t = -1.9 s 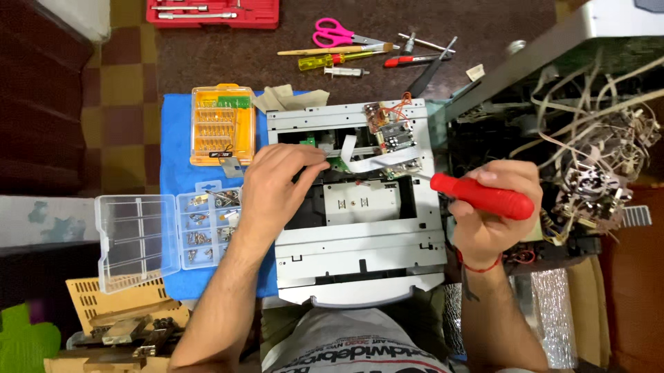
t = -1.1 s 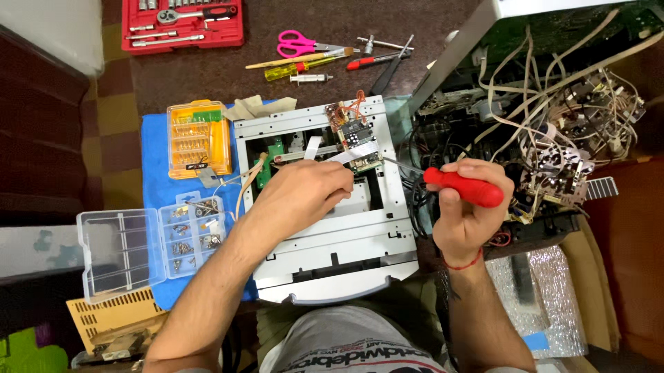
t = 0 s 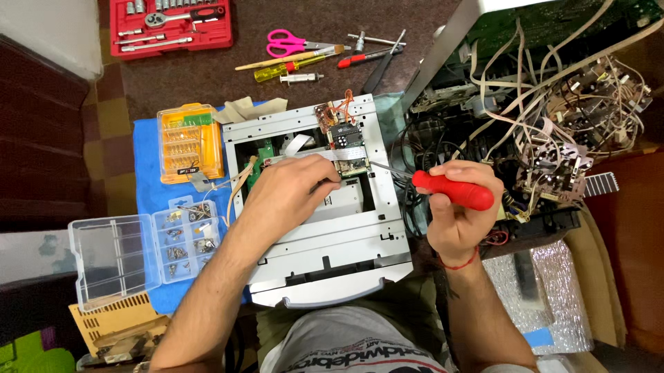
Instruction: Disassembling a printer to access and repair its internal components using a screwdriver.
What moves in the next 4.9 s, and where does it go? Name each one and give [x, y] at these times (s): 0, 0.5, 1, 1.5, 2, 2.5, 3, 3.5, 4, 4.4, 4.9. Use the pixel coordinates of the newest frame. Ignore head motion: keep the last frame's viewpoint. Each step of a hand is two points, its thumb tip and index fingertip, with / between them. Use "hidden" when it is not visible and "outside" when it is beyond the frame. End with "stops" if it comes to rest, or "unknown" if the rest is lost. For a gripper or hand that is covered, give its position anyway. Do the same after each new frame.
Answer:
red-handled screwdriver: [439, 184] [436, 182] [426, 188] [407, 194] [386, 194] [385, 195] [414, 190] [391, 195] [372, 196] [360, 195] [436, 170]
small circuit board with white ribbon cable: [349, 148] [348, 149] [340, 154] [332, 156] [324, 156] [322, 156] [328, 155] [329, 153] [324, 153] stops
left hand: [332, 185]/[333, 182] [331, 185]/[333, 183] [320, 182]/[323, 178] [307, 178]/[311, 173] [292, 171]/[297, 168] [292, 176]/[294, 171] [315, 187]/[321, 186] [315, 175]/[316, 175] [306, 172]/[307, 173] stops
right hand: [442, 193]/[454, 175] [442, 190]/[451, 172] [432, 197]/[442, 178] [410, 203]/[419, 184] [388, 204]/[395, 183] [387, 206]/[394, 185] [420, 199]/[429, 180] [393, 204]/[400, 186] [375, 207]/[380, 188] [361, 205]/[363, 189] [440, 181]/[453, 161]

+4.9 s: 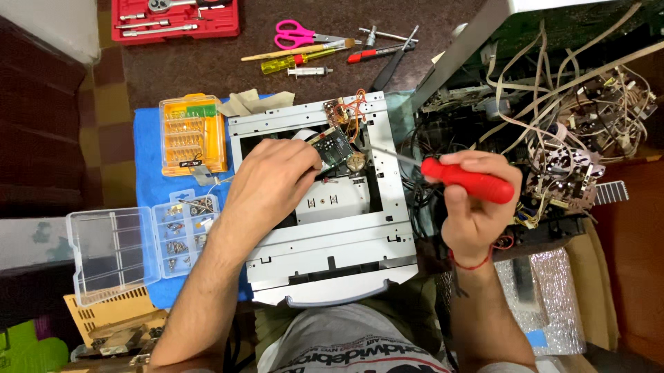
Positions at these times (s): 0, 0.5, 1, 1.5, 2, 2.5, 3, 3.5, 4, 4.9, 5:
red-handled screwdriver: [451, 174] [460, 168] [466, 169] [469, 169] [474, 163] [470, 167] [470, 147] [449, 134] [429, 124] [402, 115] [403, 116]
small circuit board with white ribbon cable: [330, 151] [356, 160] [364, 162] hidden hidden hidden hidden hidden hidden hidden hidden
left hand: [312, 168]/[312, 171] [357, 162]/[357, 163] [371, 151]/[373, 155] [374, 154]/[379, 157] [370, 162]/[376, 159] [367, 160]/[375, 159] [376, 163]/[378, 158] [372, 159]/[381, 138] [370, 159]/[382, 139] [370, 157]/[386, 129] [367, 156]/[378, 137]
right hand: [456, 185]/[470, 165] [466, 174]/[479, 160] [471, 176]/[484, 164] [475, 177]/[489, 161] [479, 167]/[501, 136] [473, 169]/[497, 136] [468, 149]/[534, 105] [442, 141]/[508, 99] [418, 126]/[466, 81] [386, 125]/[424, 78] [403, 121]/[427, 78]

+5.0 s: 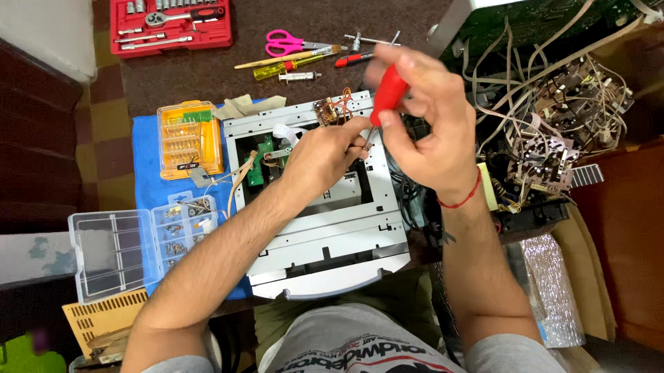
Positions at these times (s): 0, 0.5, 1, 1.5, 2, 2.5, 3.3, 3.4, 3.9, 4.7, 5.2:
left hand: [357, 151]/[367, 132] [360, 151]/[360, 138] [360, 151]/[380, 123] [362, 153]/[366, 135] [360, 152]/[360, 144] [363, 147]/[365, 142] [363, 150]/[359, 146] stops
right hand: [387, 109]/[403, 65] [371, 111]/[371, 84] [370, 111]/[395, 83] [364, 102]/[397, 70] [389, 101]/[389, 65] [370, 106]/[381, 67] [377, 104]/[397, 87] [358, 104]/[396, 84] [401, 96]/[410, 80] [365, 100]/[398, 86] [382, 103]/[404, 93]

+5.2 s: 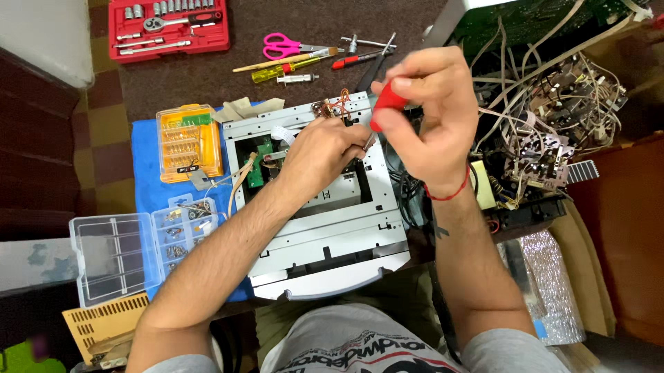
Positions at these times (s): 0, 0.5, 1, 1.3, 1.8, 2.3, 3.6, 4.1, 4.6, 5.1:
red-handled screwdriver: [386, 104] [386, 105] [395, 101] [385, 98] [391, 99] [385, 99] [391, 116] [397, 120] [378, 98] [397, 108]
left hand: [361, 155]/[359, 151] [361, 152]/[361, 149] [356, 150]/[358, 149] [343, 149]/[361, 145] [350, 149]/[361, 149] [351, 142]/[362, 144] [395, 82]/[413, 80] [426, 70]/[399, 77] [387, 58]/[396, 50] [410, 49]/[421, 68]
right hand: [381, 103]/[403, 93] [399, 98]/[399, 80] [382, 101]/[413, 86] [377, 100]/[399, 80] [373, 101]/[407, 88] [395, 92]/[402, 76] [354, 221]/[365, 219] [340, 236]/[342, 230] stops

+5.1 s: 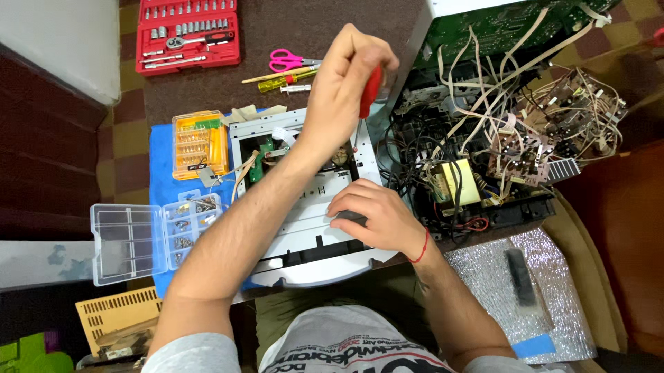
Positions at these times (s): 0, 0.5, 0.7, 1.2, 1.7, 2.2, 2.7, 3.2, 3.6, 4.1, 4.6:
red-handled screwdriver: [368, 97] [364, 100] [366, 105] [367, 114] [361, 102] [361, 107] [366, 98] [361, 89] [357, 83] [366, 101] [362, 104]
left hand: [374, 46]/[388, 64] [382, 53]/[375, 80] [378, 60]/[372, 80] [404, 57]/[378, 112] [374, 44]/[374, 83] [385, 47]/[365, 107] [366, 44]/[373, 78] [416, 66]/[403, 89] [372, 60]/[361, 58] [361, 74]/[384, 63] [357, 81]/[381, 55]

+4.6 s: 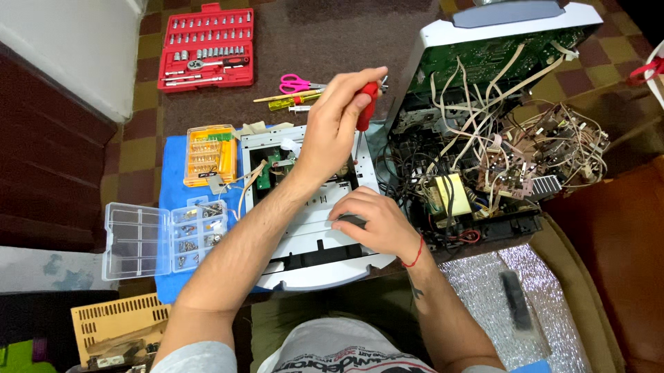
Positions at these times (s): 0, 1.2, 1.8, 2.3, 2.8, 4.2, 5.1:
left hand: [362, 94]/[382, 73] [352, 100]/[362, 69] [373, 111]/[372, 73] [379, 114]/[365, 71] [376, 112]/[366, 75] [375, 106]/[372, 85] [377, 112]/[370, 85]
right hand: [332, 223]/[333, 221] [330, 222]/[329, 220] [330, 222]/[330, 221] [332, 222]/[330, 221] [332, 222]/[330, 221] [325, 225]/[330, 223] [322, 235]/[323, 225]

